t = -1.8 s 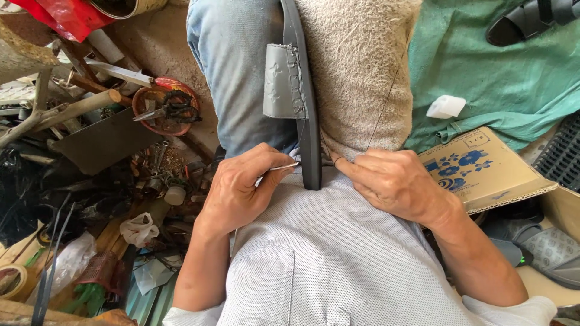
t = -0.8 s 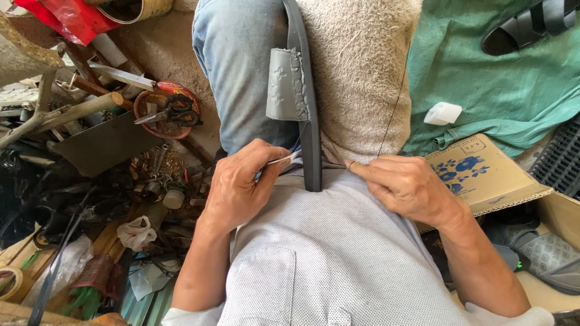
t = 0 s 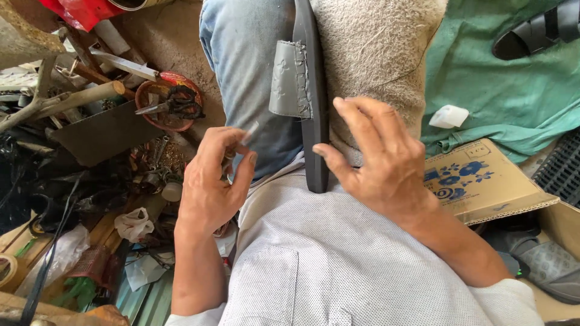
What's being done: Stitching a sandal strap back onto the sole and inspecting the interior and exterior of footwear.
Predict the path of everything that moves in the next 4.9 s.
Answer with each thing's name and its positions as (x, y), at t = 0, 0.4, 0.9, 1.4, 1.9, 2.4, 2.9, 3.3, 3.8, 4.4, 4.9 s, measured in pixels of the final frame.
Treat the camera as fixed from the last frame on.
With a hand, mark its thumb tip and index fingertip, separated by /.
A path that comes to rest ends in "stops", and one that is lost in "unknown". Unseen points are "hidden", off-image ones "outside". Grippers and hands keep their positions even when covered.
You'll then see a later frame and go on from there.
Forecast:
grey-strap slide sandal: (304, 84) (304, 84) (304, 86) (305, 82) (426, 30) (465, 126) (503, 103) (498, 79) (495, 58) (487, 56) (485, 58)
stitching awl: (237, 147) (275, 142) (282, 135) (264, 131) (313, 164) (309, 97) (347, 81) (333, 66) (324, 60) stops
left hand: (249, 153)/(248, 139) (261, 162)/(268, 134) (266, 154)/(278, 130) (259, 141)/(259, 137) (345, 174)/(324, 103) (346, 102)/(371, 93) (369, 101)/(393, 56) (353, 75)/(377, 43) (343, 61)/(365, 34) stops
right hand: (320, 145)/(340, 102) (319, 139)/(329, 100) (300, 150)/(325, 107) (295, 165)/(333, 89) (401, 164)/(447, 91) outside outside outside outside outside outside

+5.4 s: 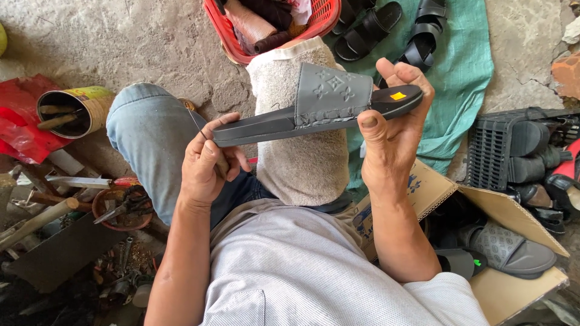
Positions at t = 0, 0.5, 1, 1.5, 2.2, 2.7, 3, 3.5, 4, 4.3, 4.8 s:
grey-strap slide sandal: (319, 110) (320, 111) (321, 110) (331, 134) (334, 143) (329, 144) (327, 143) (329, 136) stops
stitching awl: (207, 140) (208, 140) (210, 140) (218, 148) (234, 148) stops
left hand: (212, 142)/(236, 117) (213, 143)/(237, 117) (214, 145)/(239, 128) (233, 153)/(253, 129) (260, 152)/(264, 136) (259, 152)/(264, 135) (258, 151)/(263, 135) (258, 149)/(262, 134) (258, 151)/(262, 133) stops
right hand: (367, 116)/(399, 75) (366, 118)/(402, 77) (368, 118)/(403, 76) (375, 150)/(403, 95) (370, 171)/(405, 110) (367, 174)/(401, 113) (365, 173)/(399, 111) (362, 160)/(396, 102) (363, 158)/(398, 100) (365, 156)/(404, 95) (369, 150)/(400, 94)

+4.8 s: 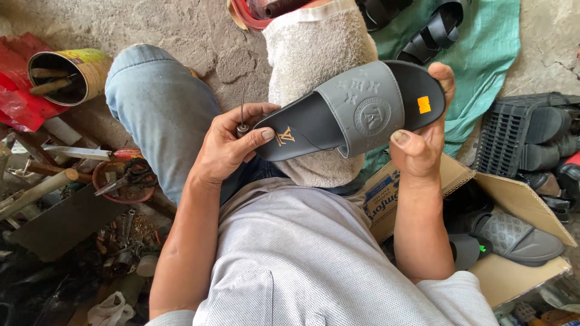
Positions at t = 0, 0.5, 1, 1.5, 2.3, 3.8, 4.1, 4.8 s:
grey-strap slide sandal: (352, 112) (339, 109) (332, 97) (329, 91) (328, 92) (338, 114) (333, 120) (334, 118)
stitching awl: (243, 126) (232, 118) (223, 112) (223, 110) (227, 111) (160, 145) (159, 138) (149, 125)
left hand: (272, 132)/(274, 111) (256, 119)/(276, 115) (242, 110)/(274, 116) (242, 110)/(266, 134) (241, 109)/(273, 111) (183, 131)/(188, 124) (187, 120)/(185, 112) (180, 109)/(183, 103)
right hand: (395, 132)/(438, 69) (373, 129)/(434, 42) (368, 105)/(417, 25) (370, 99)/(415, 19) (370, 97)/(411, 17) (322, 154)/(346, 108) (320, 156)/(344, 108) (352, 139)/(351, 110)

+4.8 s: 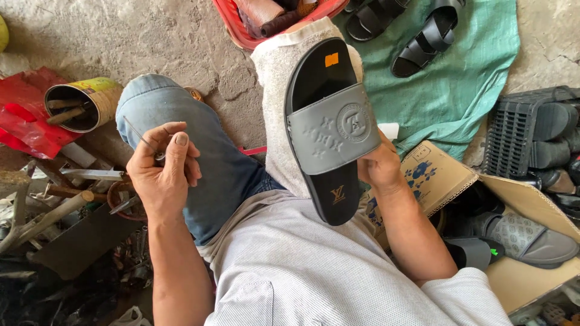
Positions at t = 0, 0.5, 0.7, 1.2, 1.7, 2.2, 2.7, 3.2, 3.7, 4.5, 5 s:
grey-strap slide sandal: (330, 131) (352, 128) (353, 128) (309, 135) (302, 135) (299, 135) (299, 133) (300, 132) (306, 131) (304, 126) (293, 128)
stitching awl: (154, 151) (151, 153) (152, 155) (153, 157) (152, 155) (151, 156) (152, 157) (148, 151) (150, 153) (175, 169) (244, 220)
left hand: (182, 134)/(184, 127) (180, 137)/(181, 129) (179, 138)/(181, 130) (178, 138)/(181, 131) (178, 137)/(181, 129) (178, 138)/(180, 130) (177, 138)/(181, 131) (177, 138)/(180, 131) (179, 137)/(181, 130) (204, 153)/(202, 142) (283, 233)/(269, 181)
right hand: (348, 151)/(345, 123) (357, 127)/(357, 127) (350, 132)/(356, 118) (326, 154)/(338, 100) (319, 157)/(338, 97) (316, 158)/(335, 96) (319, 159)/(335, 96) (318, 161)/(334, 98) (326, 158)/(339, 90) (313, 171)/(338, 106) (301, 205)/(322, 146)

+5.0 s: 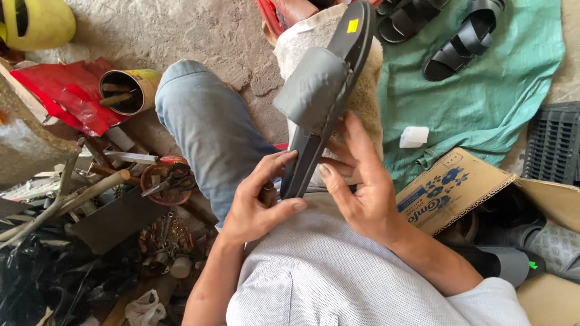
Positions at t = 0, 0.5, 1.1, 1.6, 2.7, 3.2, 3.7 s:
grey-strap slide sandal: (322, 98) (258, 125) (248, 136) (240, 129) (240, 127) stops
stitching awl: (267, 188) (256, 207) (211, 189) (230, 171) (230, 162) (234, 158) (242, 156)
left hand: (303, 204)/(294, 154) (290, 230)/(278, 188) (209, 202)/(214, 187) (219, 192)/(226, 170) (218, 182)/(229, 160) (218, 180)/(234, 156) (220, 183)/(241, 154)
right hand: (324, 171)/(349, 114) (281, 185)/(285, 142) (275, 179)/(272, 140) (251, 181)/(264, 132) (251, 176)/(264, 130) (258, 166)/(265, 128) (262, 166)/(268, 131)

